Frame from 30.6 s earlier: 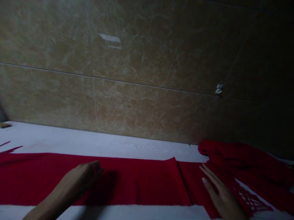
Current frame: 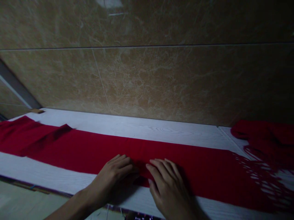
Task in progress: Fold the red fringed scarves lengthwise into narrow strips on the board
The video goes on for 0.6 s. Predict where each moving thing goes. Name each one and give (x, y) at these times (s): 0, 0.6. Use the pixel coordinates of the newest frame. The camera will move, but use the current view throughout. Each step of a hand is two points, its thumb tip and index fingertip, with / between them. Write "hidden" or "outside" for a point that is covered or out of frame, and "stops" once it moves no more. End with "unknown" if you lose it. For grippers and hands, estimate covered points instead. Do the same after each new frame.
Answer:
left hand: (136, 176)/(138, 178) (127, 185)/(135, 184)
right hand: (156, 179)/(146, 166) (155, 188)/(142, 170)

